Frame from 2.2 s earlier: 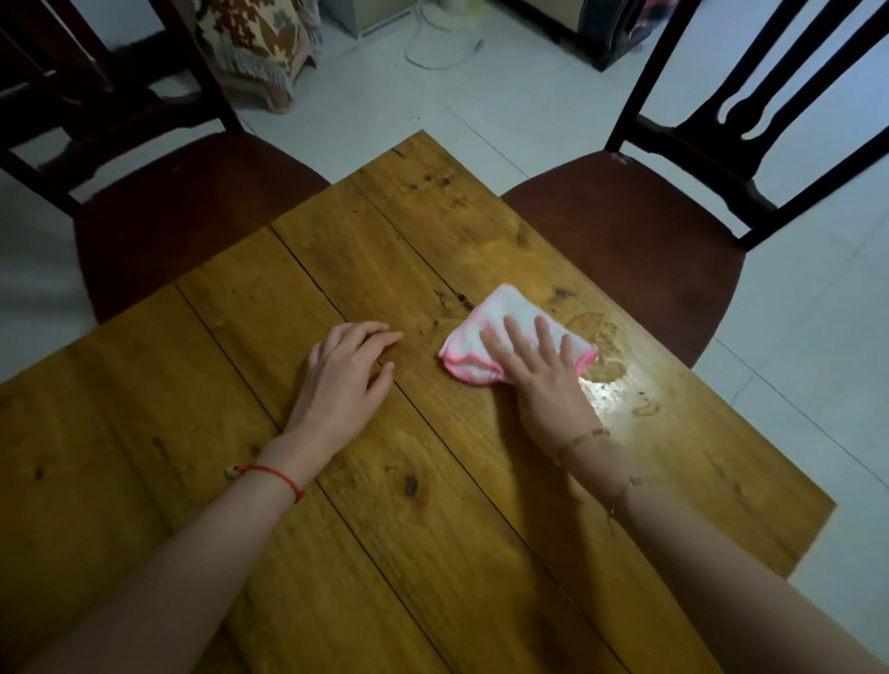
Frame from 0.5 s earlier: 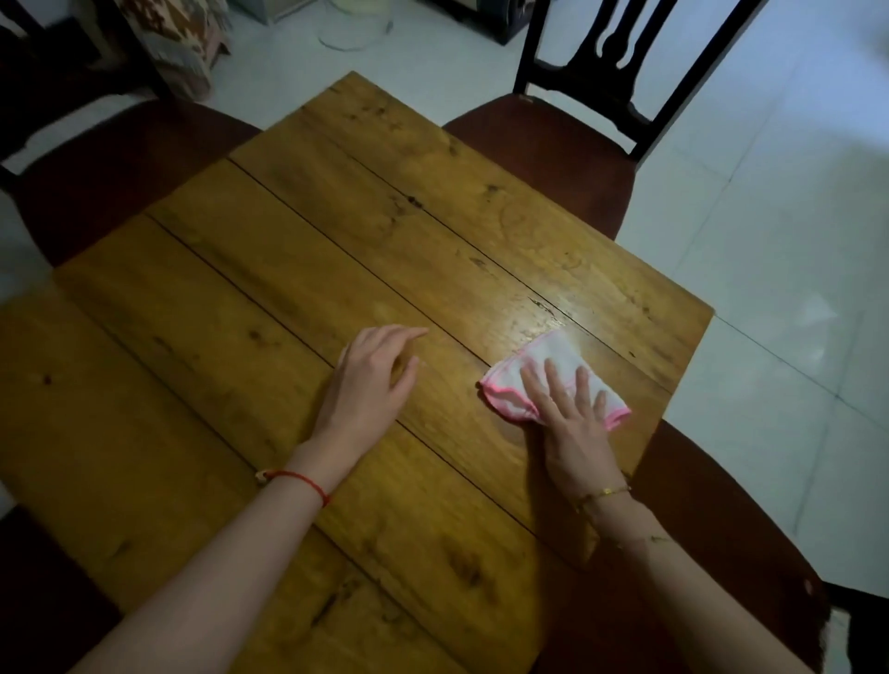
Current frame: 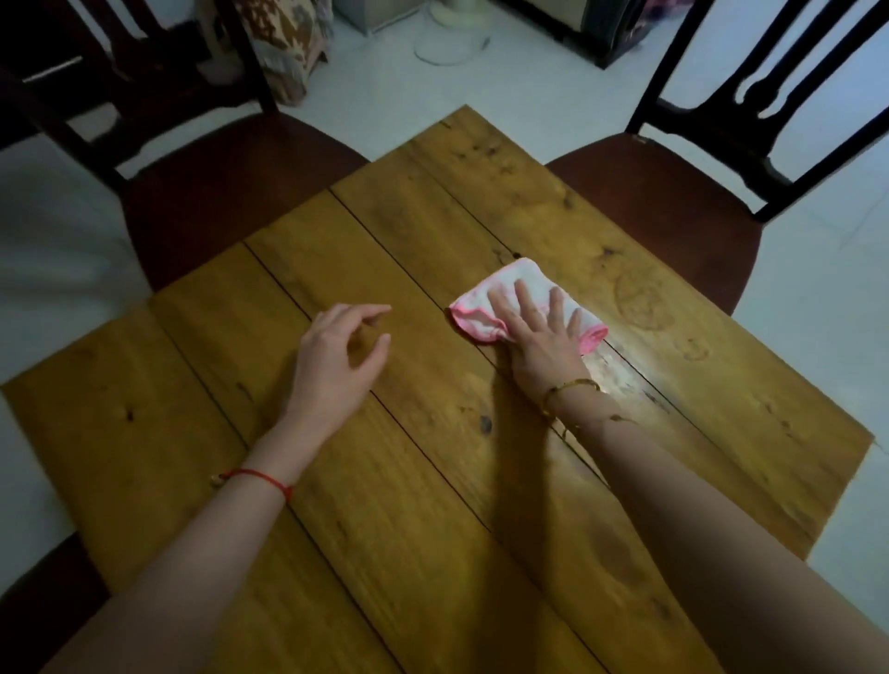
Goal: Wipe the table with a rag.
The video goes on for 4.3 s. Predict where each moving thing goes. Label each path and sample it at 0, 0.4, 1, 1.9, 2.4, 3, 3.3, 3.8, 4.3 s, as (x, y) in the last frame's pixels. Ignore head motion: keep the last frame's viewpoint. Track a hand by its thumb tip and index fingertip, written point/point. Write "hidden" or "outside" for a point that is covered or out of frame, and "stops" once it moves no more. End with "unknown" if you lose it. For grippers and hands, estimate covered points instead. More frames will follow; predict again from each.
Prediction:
white rag with pink trim: (524, 307) (445, 198) (407, 242) (561, 442) (612, 586) (689, 469) (660, 444) (551, 388) (447, 307)
left hand: (384, 336)/(388, 307) (320, 289)/(321, 266) (325, 334)/(310, 288) (393, 496)/(392, 432) (407, 565)/(402, 502) (415, 520)/(410, 464) (367, 487)/(363, 436) (295, 444)/(299, 399) (255, 385)/(257, 346)
right hand: (513, 334)/(498, 285) (439, 221)/(416, 179) (412, 272)/(376, 228) (565, 476)/(536, 421) (629, 636)/(593, 571) (652, 487)/(662, 433) (634, 463)/(628, 403) (522, 411)/(527, 355) (427, 334)/(421, 280)

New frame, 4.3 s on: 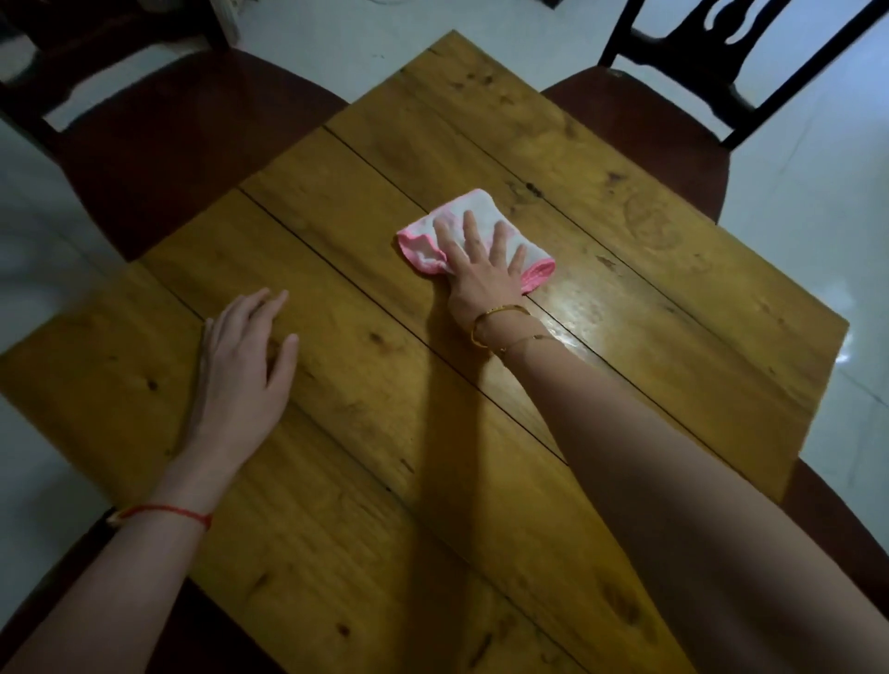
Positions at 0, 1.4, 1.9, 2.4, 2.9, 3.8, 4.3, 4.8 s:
white rag with pink trim: (474, 242) (332, 426) (517, 434) (521, 628) outside (533, 389) (468, 430) (522, 548)
left hand: (291, 337)/(283, 297) (270, 447)/(272, 411) (385, 596)/(369, 551) outside/(410, 629) outside (422, 480)/(411, 438) (384, 442)/(373, 395) (423, 541)/(412, 495)
right hand: (455, 272)/(443, 216) (321, 498)/(269, 443) (530, 474)/(482, 423) outside/(476, 636) outside (528, 420)/(488, 373) (464, 471)/(424, 422) (539, 567)/(486, 518)

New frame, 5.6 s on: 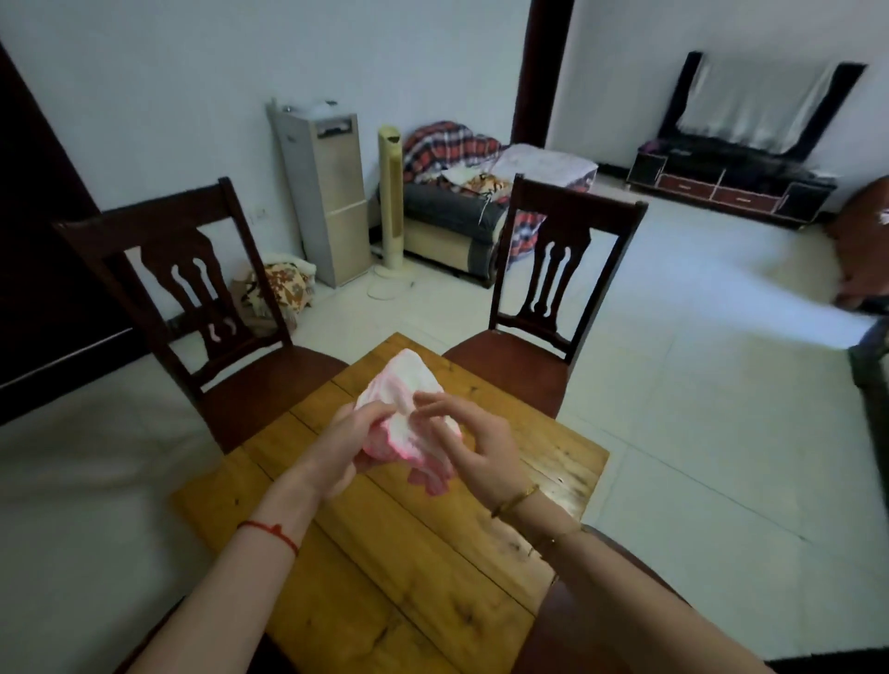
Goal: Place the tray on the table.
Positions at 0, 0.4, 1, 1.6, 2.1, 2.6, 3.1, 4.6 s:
white rag with pink trim: (406, 414) (591, 377) hidden hidden hidden outside outside outside
left hand: (397, 405)/(412, 405) (592, 434)/(641, 345) unknown
right hand: (433, 416)/(415, 406) (688, 371)/(696, 326) unknown

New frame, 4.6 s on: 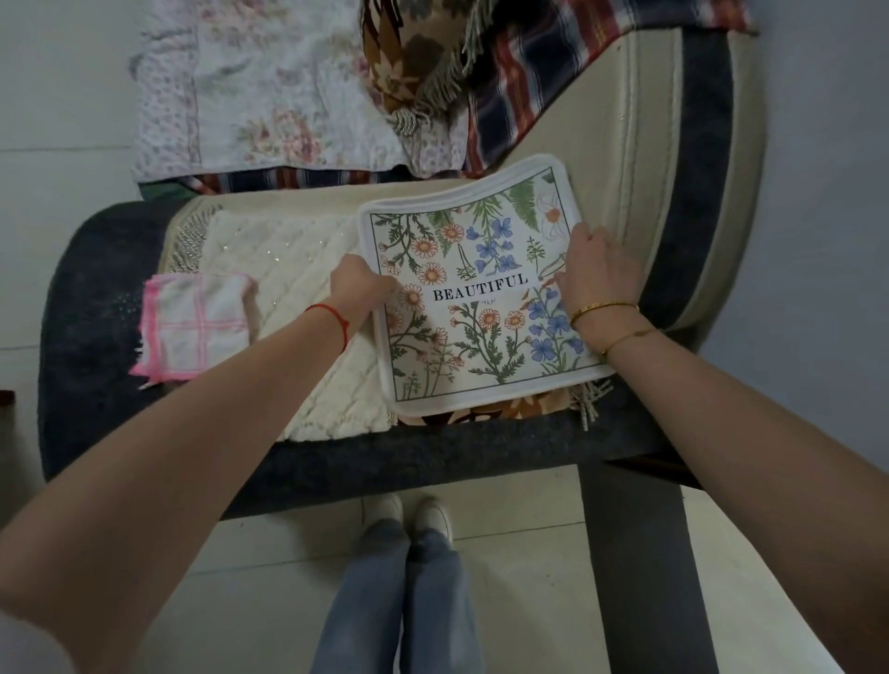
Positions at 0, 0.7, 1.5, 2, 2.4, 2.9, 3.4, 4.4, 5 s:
floral tray mat printed BEAUTIFUL: (482, 289) (459, 288) hidden hidden hidden hidden hidden outside outside
left hand: (390, 282)/(370, 274) (367, 276)/(343, 257) unknown
right hand: (570, 258)/(581, 241) (552, 269)/(581, 261) unknown

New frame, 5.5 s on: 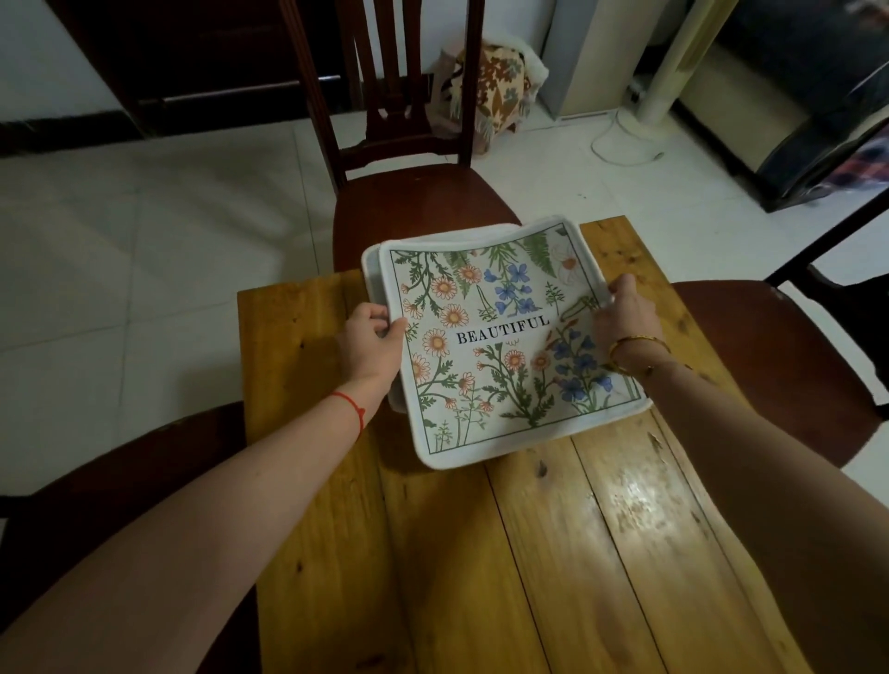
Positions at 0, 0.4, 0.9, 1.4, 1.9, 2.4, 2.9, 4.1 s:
floral tray mat printed BEAUTIFUL: (504, 336) (566, 459) (583, 628) (577, 612) (581, 608) (579, 606) (578, 607) (572, 604)
left hand: (401, 317)/(390, 315) (445, 452)/(430, 442) (454, 630)/(440, 602) (452, 633)/(439, 605) (459, 633)/(444, 600) (458, 631)/(441, 600) (460, 633)/(441, 603) (455, 639)/(427, 605)
right hand: (607, 310)/(609, 294) (690, 439)/(699, 418) (718, 621)/(721, 591) (711, 601)/(709, 572) (716, 607)/(715, 570) (709, 607)/(711, 571) (706, 600)/(706, 571) (712, 607)/(716, 573)

